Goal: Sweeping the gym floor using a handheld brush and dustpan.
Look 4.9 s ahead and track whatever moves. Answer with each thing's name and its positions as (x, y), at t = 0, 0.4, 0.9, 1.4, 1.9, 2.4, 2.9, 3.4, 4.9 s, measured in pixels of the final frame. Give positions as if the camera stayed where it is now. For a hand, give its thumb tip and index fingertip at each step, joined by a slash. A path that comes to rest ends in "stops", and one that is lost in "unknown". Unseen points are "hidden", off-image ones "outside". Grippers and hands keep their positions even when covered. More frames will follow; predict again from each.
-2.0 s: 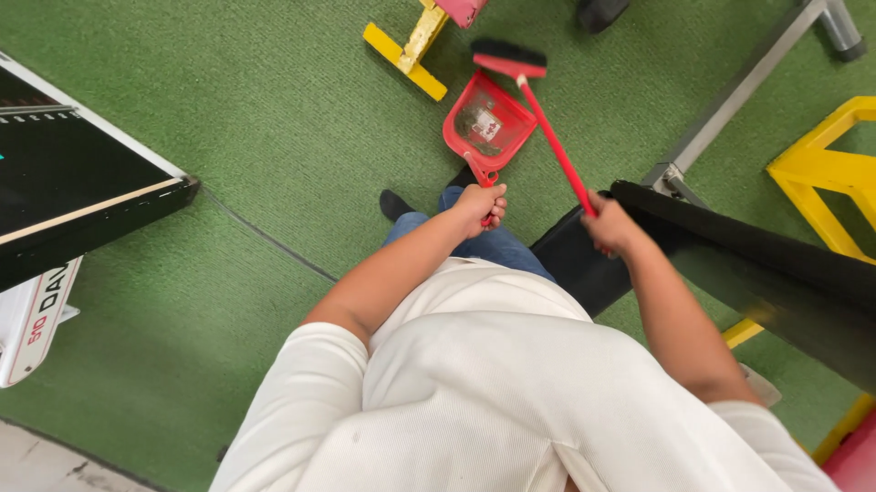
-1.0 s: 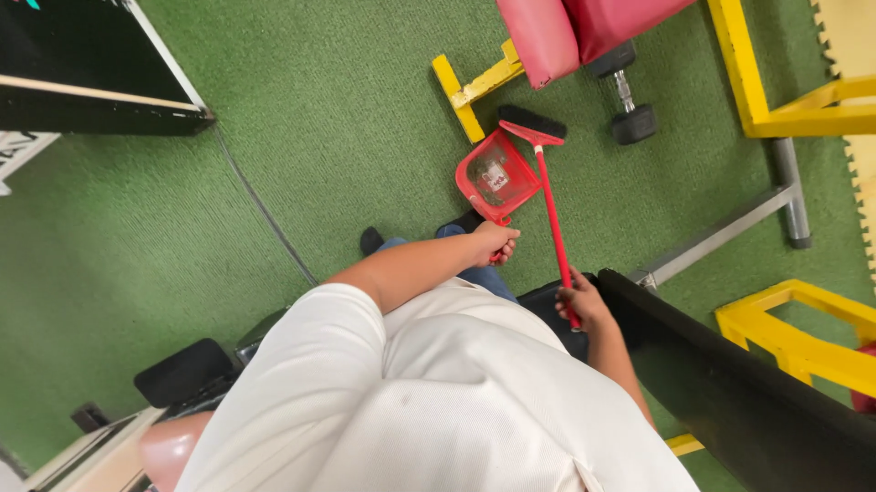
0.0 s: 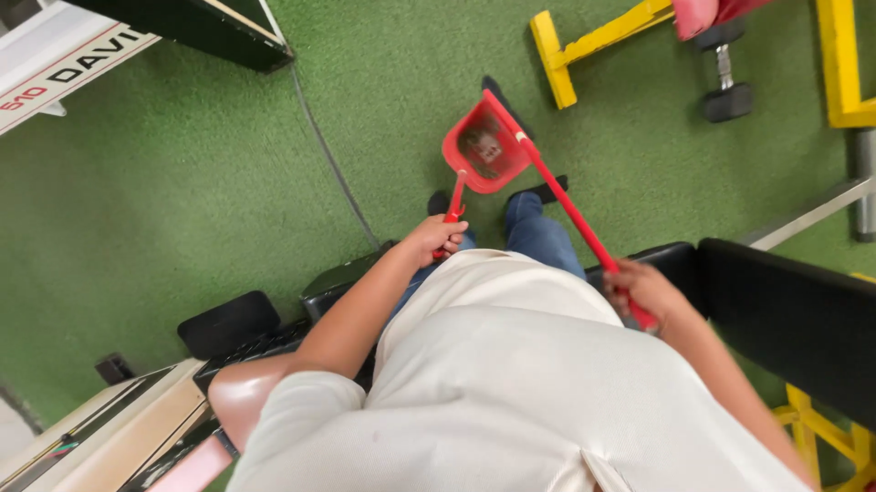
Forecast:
red long-handled dustpan: (485, 149) (390, 158) (374, 162) (360, 151) (329, 46) (352, 7) outside outside outside
red brush with black bristles: (547, 178) (532, 71) (427, 154) (428, 79) outside outside outside outside outside
left hand: (465, 225)/(457, 224) (388, 220)/(381, 225) (380, 219)/(375, 228) (343, 199)/(340, 210) (321, 113)/(316, 127) (332, 75)/(332, 89) (293, 17)/(292, 33) outside outside
right hand: (609, 275)/(601, 270) (539, 95)/(537, 93) (457, 212)/(462, 210) (493, 137)/(491, 115) outside (454, 27)/(456, 32) outside outside outside

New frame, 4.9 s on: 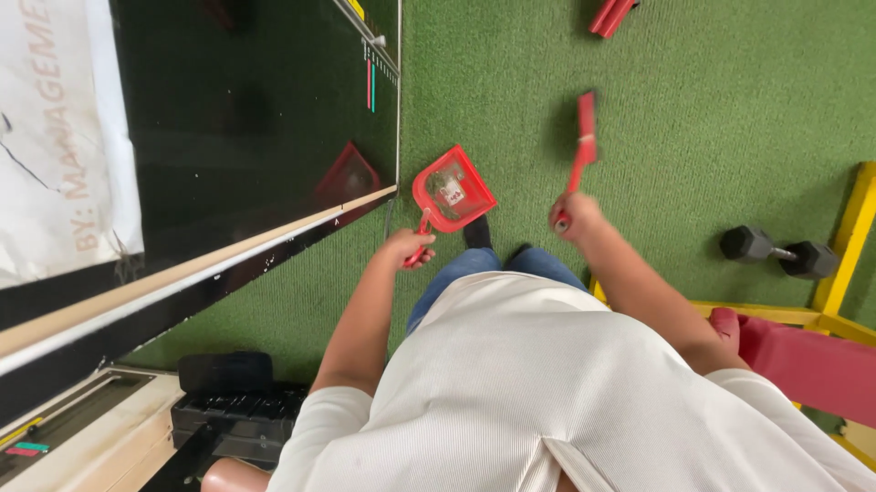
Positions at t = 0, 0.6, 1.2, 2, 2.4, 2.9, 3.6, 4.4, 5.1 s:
red long-handled dustpan: (452, 193) (469, 153) (484, 118) (452, 173) (409, 247) (396, 266) (401, 285) (417, 290) (492, 116)
red brush with black bristles: (582, 156) (524, 84) outside (526, 4) outside (430, 236) (553, 29) (462, 218) outside
left hand: (434, 238)/(431, 247) (459, 213)/(454, 220) (502, 184)/(500, 190) (454, 260)/(461, 268) (409, 305)/(413, 319) (389, 297)/(392, 313) (401, 319)/(406, 337) (420, 313)/(423, 332) (487, 181)/(485, 195)
right hand: (566, 199)/(565, 199) (585, 79)/(591, 84) outside outside outside (468, 219)/(474, 214) (538, 83)/(543, 74) (524, 169)/(536, 170) outside

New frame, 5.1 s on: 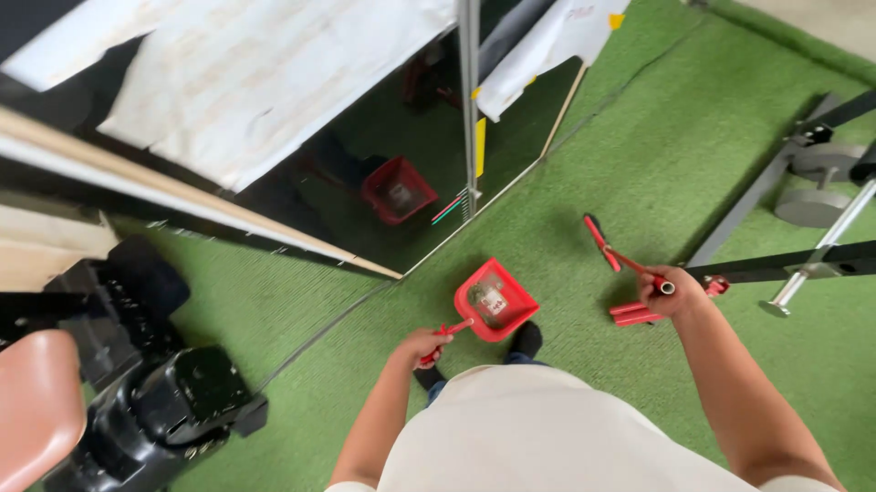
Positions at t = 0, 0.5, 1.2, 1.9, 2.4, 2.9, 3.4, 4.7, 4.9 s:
red long-handled dustpan: (493, 302) (521, 283) (560, 238) (565, 186) (570, 184) (642, 149) (677, 137) (672, 120) (671, 119)
red brush with black bristles: (619, 257) (593, 264) (600, 216) (700, 145) (597, 192) (752, 126) (736, 146) (703, 154) (714, 142)
left hand: (452, 337)/(443, 345) (503, 324)/(494, 330) (522, 271)/(515, 279) (537, 211)/(531, 215) (547, 220)/(544, 225) (592, 186)/(585, 187) (642, 171)/(638, 171) (636, 136)/(633, 129) (646, 132)/(643, 127)
right hand: (645, 267)/(640, 270) (586, 308)/(591, 312) (641, 268)/(644, 275) (699, 178)/(704, 186) (611, 230)/(608, 229) (758, 163)/(760, 161) (696, 173)/(697, 173) (670, 172)/(674, 173) (706, 175)/(710, 176)

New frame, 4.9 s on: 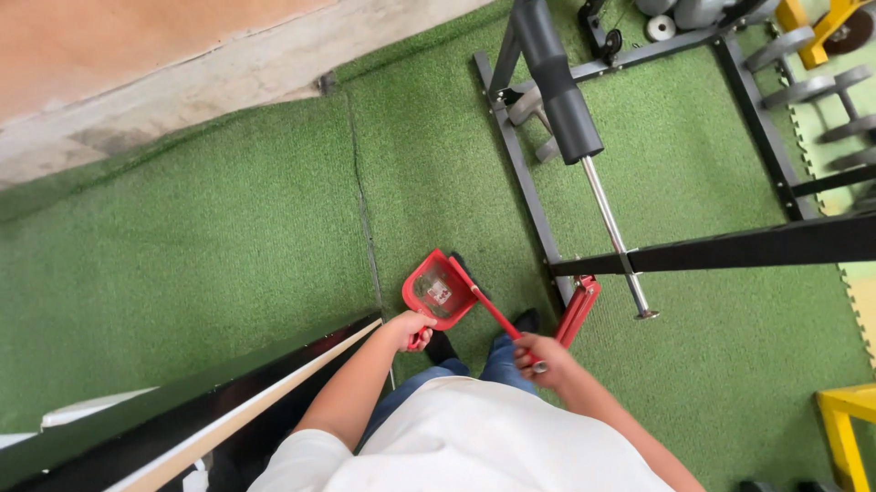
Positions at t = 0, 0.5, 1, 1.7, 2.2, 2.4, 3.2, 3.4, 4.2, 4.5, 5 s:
red long-handled dustpan: (438, 292) (433, 291) (421, 285) (429, 216) (428, 201) (429, 194) (427, 194) (417, 175) (380, 96) (374, 91) (380, 73)
red brush with black bristles: (489, 305) (514, 309) (475, 304) (480, 154) (466, 161) (450, 98) (469, 162) (460, 128) (439, 39) (407, 70) outside
left hand: (436, 321)/(430, 324) (428, 318)/(421, 324) (410, 304)/(404, 306) (424, 258)/(419, 265) (436, 230)/(432, 237) (436, 228)/(432, 237) (429, 227)/(425, 235) (423, 212)/(420, 218) (385, 134)/(381, 139) (381, 121)/(377, 127) (396, 113)/(392, 124)
right hand: (516, 341)/(518, 338) (517, 341)/(520, 347) (502, 331)/(507, 332) (484, 204)/(486, 202) (501, 149)/(503, 151) (492, 98)/(498, 99) (508, 160)/(515, 159) (505, 123)/(511, 126) (457, 72)/(456, 73) (456, 78)/(460, 78) (433, 24)/(434, 28)

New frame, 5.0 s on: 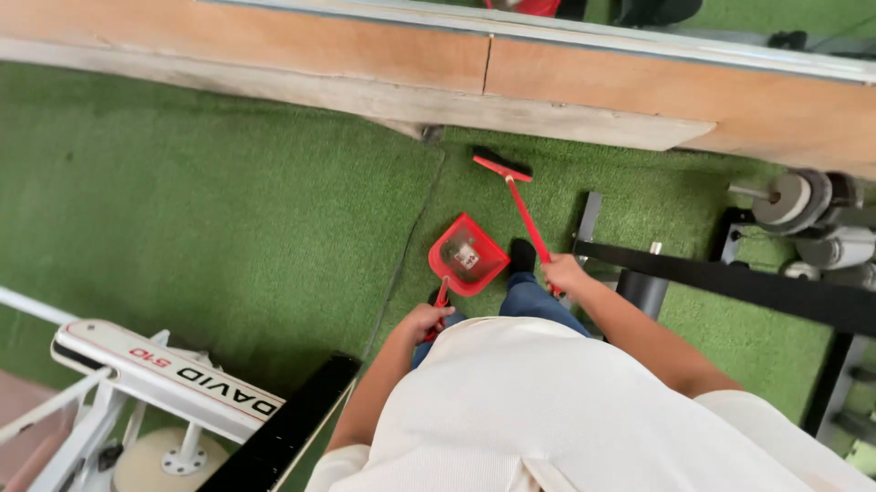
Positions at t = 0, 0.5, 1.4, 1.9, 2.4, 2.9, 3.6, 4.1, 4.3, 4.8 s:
red long-handled dustpan: (465, 258) (465, 267) (439, 280) (441, 290) (450, 290) (456, 292) (437, 311) (432, 323) (428, 319) (423, 320)
red brush with black bristles: (519, 201) (490, 226) (466, 256) (493, 209) (476, 280) (513, 204) (482, 273) (506, 294) (469, 327) (500, 309)
left hand: (454, 311)/(443, 322) (453, 336)/(445, 346) (436, 324)/(433, 336) (447, 337)/(443, 346) (454, 334)/(451, 343) (467, 347)/(467, 357) (445, 349)/(443, 358) (450, 359)/(442, 366) (452, 356)/(444, 364) (444, 360)/(437, 366)
right hand: (539, 269)/(538, 269) (542, 231)/(540, 233) (519, 256)/(518, 258) (507, 252)/(513, 253) (530, 259)/(534, 264) (542, 251)/(539, 247) (541, 308)/(543, 287) (512, 333)/(514, 335) (504, 360)/(504, 354) (546, 340)/(546, 337)

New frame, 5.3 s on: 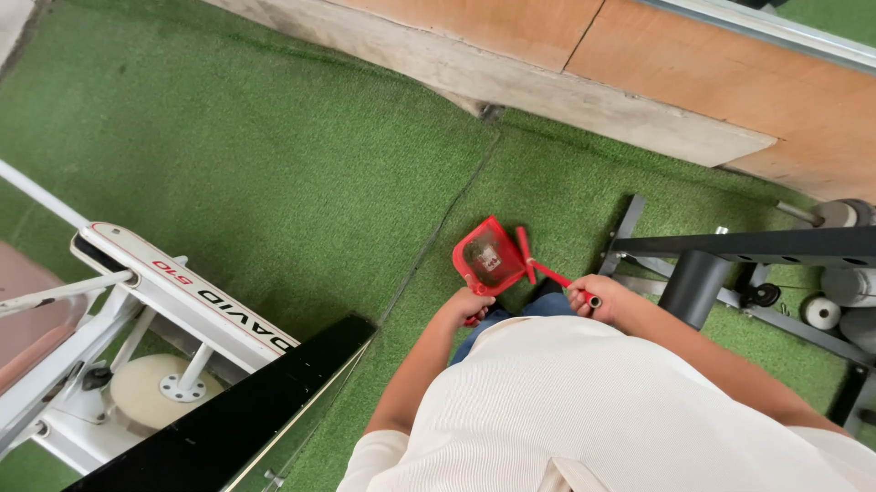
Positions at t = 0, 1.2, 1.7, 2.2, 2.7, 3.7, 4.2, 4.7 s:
red long-handled dustpan: (487, 260) (390, 250) (388, 262) (391, 317) (394, 337) (390, 340) (314, 244) (301, 171)
red brush with black bristles: (543, 269) (431, 191) (363, 174) (347, 181) (374, 270) (375, 301) (309, 164) (340, 60)
left hand: (494, 299)/(487, 304) (419, 285)/(420, 297) (434, 316)/(436, 322) (443, 353)/(448, 357) (435, 373)/(443, 382) (434, 378)/(438, 386) (364, 307)/(365, 307) (310, 222)/(309, 231)
right hand: (570, 286)/(578, 288) (467, 208)/(469, 210) (391, 144)/(393, 142) (379, 201)/(377, 202) (384, 234)/(388, 231) (400, 257)/(398, 258) (369, 157)/(371, 160) (366, 103)/(366, 103)

